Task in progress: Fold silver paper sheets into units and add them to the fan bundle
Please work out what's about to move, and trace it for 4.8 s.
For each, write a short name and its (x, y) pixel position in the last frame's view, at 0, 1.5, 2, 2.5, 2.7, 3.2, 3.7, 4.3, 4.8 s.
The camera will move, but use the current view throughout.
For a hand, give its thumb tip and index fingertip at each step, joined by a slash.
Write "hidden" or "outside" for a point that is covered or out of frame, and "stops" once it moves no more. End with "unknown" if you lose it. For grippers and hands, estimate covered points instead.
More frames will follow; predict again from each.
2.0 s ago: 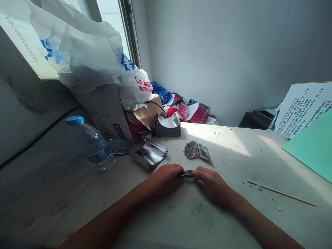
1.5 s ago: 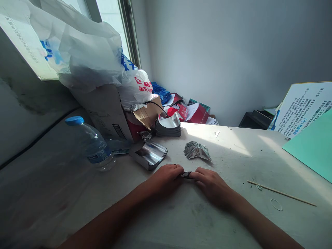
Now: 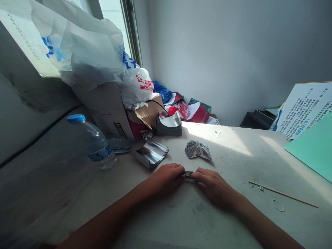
folded silver paper unit: (188, 175) (189, 174) (191, 177) (189, 186) (192, 173) (212, 161) (231, 158) (209, 165) (206, 167)
silver paper fan bundle: (198, 151) (198, 151) (198, 151) (198, 151) (198, 151) (198, 151) (203, 148) (200, 159) (200, 161)
left hand: (180, 178)/(180, 181) (181, 180)/(186, 172) (183, 178)/(183, 181) (190, 184)/(188, 181) (192, 176)/(187, 176) (210, 168)/(201, 175) (201, 154)/(201, 137) (195, 167)/(194, 161) (197, 171)/(196, 167)
right hand: (199, 183)/(190, 181) (200, 182)/(198, 180) (196, 179)/(197, 186) (198, 178)/(190, 176) (199, 169)/(194, 164) (216, 154)/(216, 157) (231, 145)/(233, 148) (210, 168)/(209, 171) (205, 167)/(209, 172)

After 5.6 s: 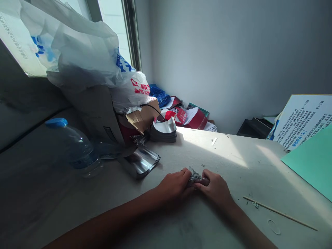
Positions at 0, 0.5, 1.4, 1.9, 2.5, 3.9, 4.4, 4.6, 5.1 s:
folded silver paper unit: (199, 181) (197, 182) (196, 187) hidden hidden hidden hidden hidden hidden
silver paper fan bundle: (194, 177) (193, 177) (194, 182) (194, 183) (193, 182) (193, 181) (194, 180) (192, 179) (196, 184)
left hand: (195, 188)/(188, 184) (193, 188)/(188, 182) (186, 193)/(189, 184) (186, 193)/(189, 185) (183, 196)/(190, 185) (185, 193)/(190, 183) (184, 194)/(191, 184) (185, 191)/(190, 181) (186, 190)/(191, 180)
right hand: (196, 183)/(206, 183) (196, 185)/(206, 186) (196, 189)/(205, 190) (194, 192)/(204, 191) (195, 194)/(200, 197) (192, 189)/(201, 193) (190, 186)/(199, 191) (190, 186)/(200, 190) (191, 189)/(193, 175)

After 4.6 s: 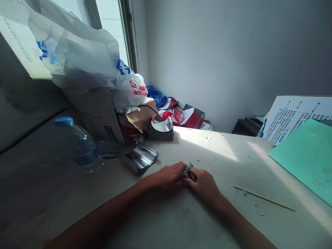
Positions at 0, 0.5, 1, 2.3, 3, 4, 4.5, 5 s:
silver paper fan bundle: (188, 172) (192, 175) (188, 177) (189, 175) (189, 168) (192, 174) (190, 178) (186, 177)
left hand: (182, 183)/(187, 174) (183, 182)/(188, 174) (181, 183)/(189, 170) (186, 186)/(188, 173) (188, 174)/(189, 166) (186, 181)/(186, 173) (183, 187)/(190, 173) (181, 187)/(184, 164)
right hand: (186, 179)/(195, 181) (187, 180)/(189, 168) (182, 195)/(185, 162) (186, 188)/(184, 167) (186, 177)/(195, 159) (195, 189)/(189, 166) (189, 190)/(184, 169) (186, 197)/(187, 165)

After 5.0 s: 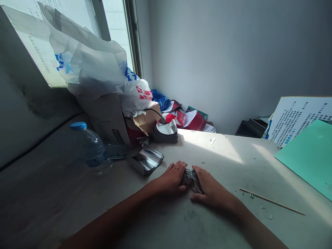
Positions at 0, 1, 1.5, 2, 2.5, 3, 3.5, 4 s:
silver paper fan bundle: (191, 179) (199, 164) (230, 157) (230, 160) (229, 158) (232, 160) stops
silver paper sheet: hidden hidden (146, 154) (149, 157) (173, 159) (190, 184) (193, 189) (191, 182)
left hand: (186, 189)/(188, 166) (185, 171)/(185, 157) (167, 159)/(164, 158) (157, 172)/(160, 173) (176, 169)/(177, 173) (179, 167)/(180, 169) (185, 190)/(190, 186) (186, 187)/(194, 182)
right hand: (192, 199)/(191, 167) (204, 169)/(204, 166) (229, 160)/(237, 155) (231, 157)/(233, 159) (229, 154)/(229, 156) (201, 174)/(196, 167) (203, 177)/(198, 166) (192, 191)/(187, 183)

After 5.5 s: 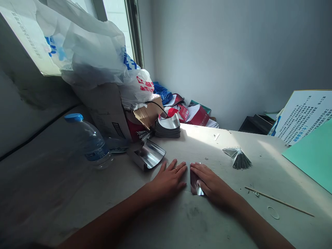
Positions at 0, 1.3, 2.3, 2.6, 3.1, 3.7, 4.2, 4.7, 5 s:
left hand: (185, 184)/(189, 168) (186, 186)/(186, 166) (182, 185)/(189, 171) (183, 185)/(189, 171) (183, 185)/(189, 171) (183, 185)/(190, 172) (185, 186)/(192, 187) (192, 187)/(191, 184) (191, 187)/(193, 177)

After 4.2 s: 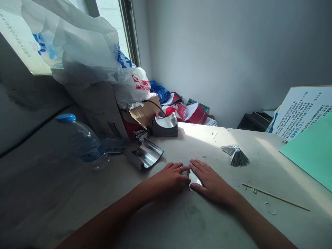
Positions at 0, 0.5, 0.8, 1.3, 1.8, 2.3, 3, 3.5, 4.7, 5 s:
left hand: (183, 185)/(190, 186) (190, 185)/(189, 183) (189, 185)/(191, 176) (191, 186)/(194, 175) (186, 186)/(194, 173) (184, 187)/(188, 167) (184, 187)/(188, 168) (183, 187)/(188, 168) (183, 188)/(188, 168) (187, 183)/(192, 175)

